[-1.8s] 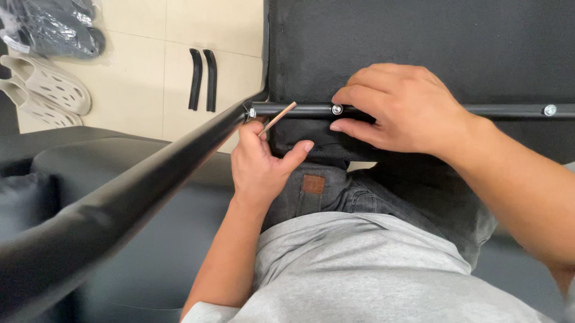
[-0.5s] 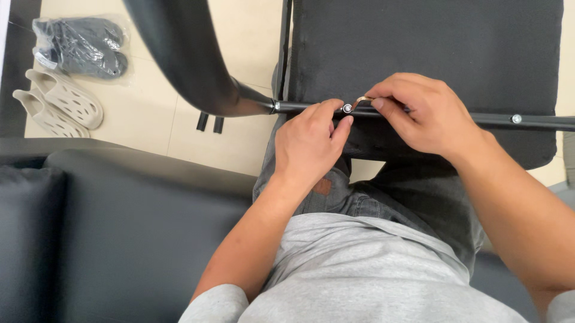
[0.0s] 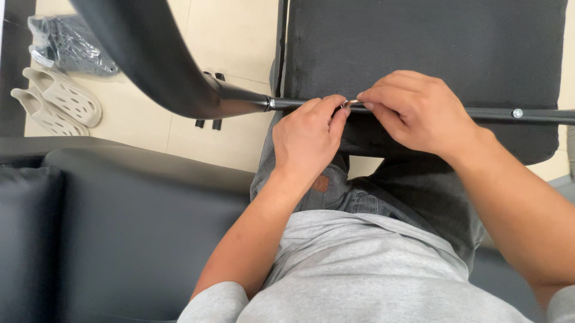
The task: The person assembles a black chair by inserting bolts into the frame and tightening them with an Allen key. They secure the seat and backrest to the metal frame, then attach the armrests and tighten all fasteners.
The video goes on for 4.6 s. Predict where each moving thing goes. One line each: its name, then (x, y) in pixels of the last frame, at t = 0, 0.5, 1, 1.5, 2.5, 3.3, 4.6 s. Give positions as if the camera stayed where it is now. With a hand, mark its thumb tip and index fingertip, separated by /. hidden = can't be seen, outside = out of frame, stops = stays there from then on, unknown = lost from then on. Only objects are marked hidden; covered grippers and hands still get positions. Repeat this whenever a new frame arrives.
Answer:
copper-colored Allen key: (358, 102) (356, 109) (349, 116) (342, 73) (343, 130) (363, 99) (429, 48)
left hand: (346, 108)/(341, 101) (346, 106)/(346, 97) (337, 116)/(343, 96) (293, 118)/(265, 117) (336, 110)/(344, 91) (345, 116)/(334, 99) (343, 107)/(349, 94)
right hand: (372, 106)/(364, 98) (364, 119)/(358, 111) (357, 163)/(352, 137) (332, 80)/(328, 47) (352, 151)/(343, 135) (375, 88)/(382, 84) (404, 59)/(402, 54)

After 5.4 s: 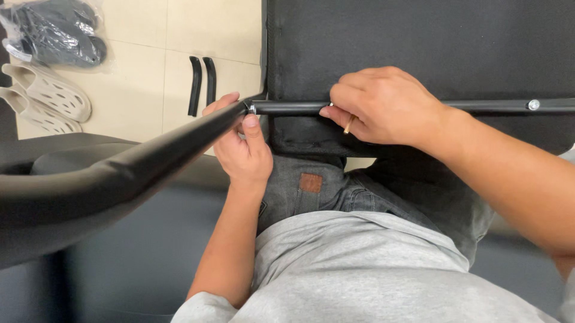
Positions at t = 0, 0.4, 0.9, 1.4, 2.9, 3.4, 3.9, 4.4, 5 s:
copper-colored Allen key: (349, 123) (351, 128) (350, 131) (415, 112) (398, 97) (405, 80) (399, 55) (393, 55) (385, 58)
silver bolt: (331, 106) (329, 108) (330, 107) (374, 104) (364, 95) (369, 86) (365, 74) (362, 77) (357, 81)
black chair with metal frame: (422, 70) (419, 69) (415, 67) (414, 69) (390, 61) (392, 66) (384, 83) (379, 85) (390, 82)
left hand: (252, 116)/(242, 106) (303, 137)/(266, 117) (313, 135)/(274, 113) (311, 157)/(261, 129) (302, 158)/(256, 101) (282, 135)/(266, 42) (286, 134)/(291, 56) (286, 130)/(291, 58) (280, 126)/(290, 66)
right hand: (323, 116)/(349, 108) (328, 123)/(335, 106) (325, 119)/(343, 106) (379, 83)/(384, 80) (368, 79)/(376, 75) (374, 65)/(380, 62) (369, 49)/(377, 71) (366, 54)/(377, 78) (359, 60)/(366, 63)

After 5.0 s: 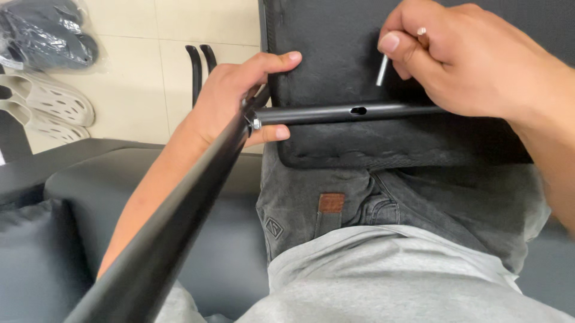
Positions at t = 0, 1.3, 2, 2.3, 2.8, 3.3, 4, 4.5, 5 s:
copper-colored Allen key: (422, 34) (441, 62) (461, 103) (430, 141) (403, 147) (408, 149) (346, 132) (271, 189) (271, 151)
silver bolt: (383, 69) (390, 95) (386, 102) (376, 111) (364, 109) (370, 111) (367, 210) stops
black chair with metal frame: (429, 67) (447, 53) (441, 54) (442, 52) (442, 47) (448, 48) (507, 66) (498, 71) (476, 60)
left hand: (287, 138)/(291, 58) (276, 149)/(304, 40) (278, 134)/(299, 55) (278, 134)/(298, 56) (276, 133)/(296, 57) (274, 134)/(296, 51) (347, 156)/(306, 130) (337, 146)/(315, 124) (332, 135)/(272, 112)
right hand: (386, 40)/(394, 42) (386, 69)/(381, 74) (400, 105)/(391, 95) (382, 129)/(390, 110) (359, 128)/(381, 112) (365, 136)/(357, 91) (307, 157)/(298, 129) (243, 212)/(272, 170) (245, 171)/(313, 134)

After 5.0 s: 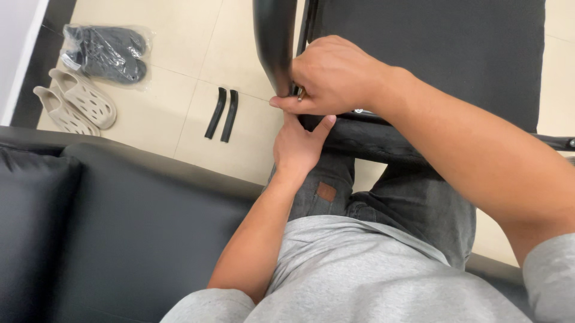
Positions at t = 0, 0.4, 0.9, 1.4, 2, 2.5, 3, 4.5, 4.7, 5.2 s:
copper-colored Allen key: (300, 94) (387, 52) (381, 116) (369, 115) (372, 116) (365, 114) (364, 114) (370, 110) (364, 104) (425, 73)
silver bolt: (358, 110) (358, 110) (349, 94) (352, 92) (350, 94) (351, 95) stops
black chair with metal frame: (422, 68) (418, 65) (419, 61) (418, 65) (419, 65) (419, 64) (418, 62) (417, 61) (415, 60) (415, 53)
left hand: (334, 117)/(292, 103) (326, 111)/(289, 113) (324, 110)/(287, 112) stops
right hand: (278, 104)/(329, 90) (345, 61)/(345, 40) (352, 108)/(349, 95) (341, 105)/(363, 100) (345, 108)/(364, 99) (342, 111)/(363, 100) (341, 113)/(362, 95) (343, 104)/(361, 98) (342, 118)/(359, 91) (401, 80)/(399, 81)

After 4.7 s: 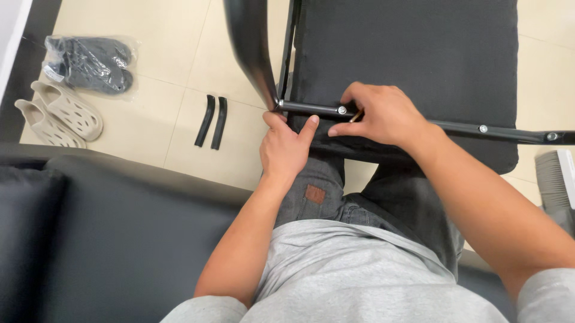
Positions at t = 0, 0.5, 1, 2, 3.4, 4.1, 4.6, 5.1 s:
copper-colored Allen key: (356, 117) (414, 86) (366, 114) (345, 109) (349, 102) (346, 126) (351, 81) (362, 92)
right hand: (334, 131)/(350, 103) (392, 93)/(390, 94) (362, 108)/(364, 83) (349, 112)/(345, 103) (338, 92)/(342, 87) (347, 147)/(340, 119) (330, 87)/(338, 83) (359, 110)/(388, 103)

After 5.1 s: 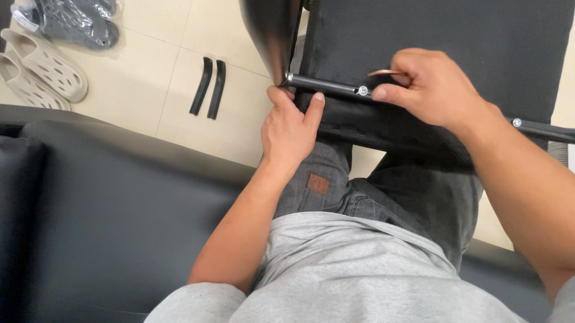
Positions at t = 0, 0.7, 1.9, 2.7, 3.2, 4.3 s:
copper-colored Allen key: (385, 73) (371, 104) (403, 92) (400, 82) (458, 164) (476, 179)
silver bolt: (362, 91) (357, 93) (381, 103) (382, 93) (423, 152) (436, 178)
black chair with metal frame: (433, 59) (433, 64) (441, 69) (422, 79) (447, 76) (460, 62)
left hand: (320, 94)/(286, 96) (326, 135)/(266, 69) (324, 144)/(293, 87) (311, 112)/(300, 62) (327, 105)/(338, 46) (476, 148)/(478, 166)
right hand: (380, 93)/(413, 87) (359, 102)/(363, 88) (393, 83)/(392, 86) (393, 73)/(390, 70) (432, 136)/(428, 132) (472, 178)/(475, 152)

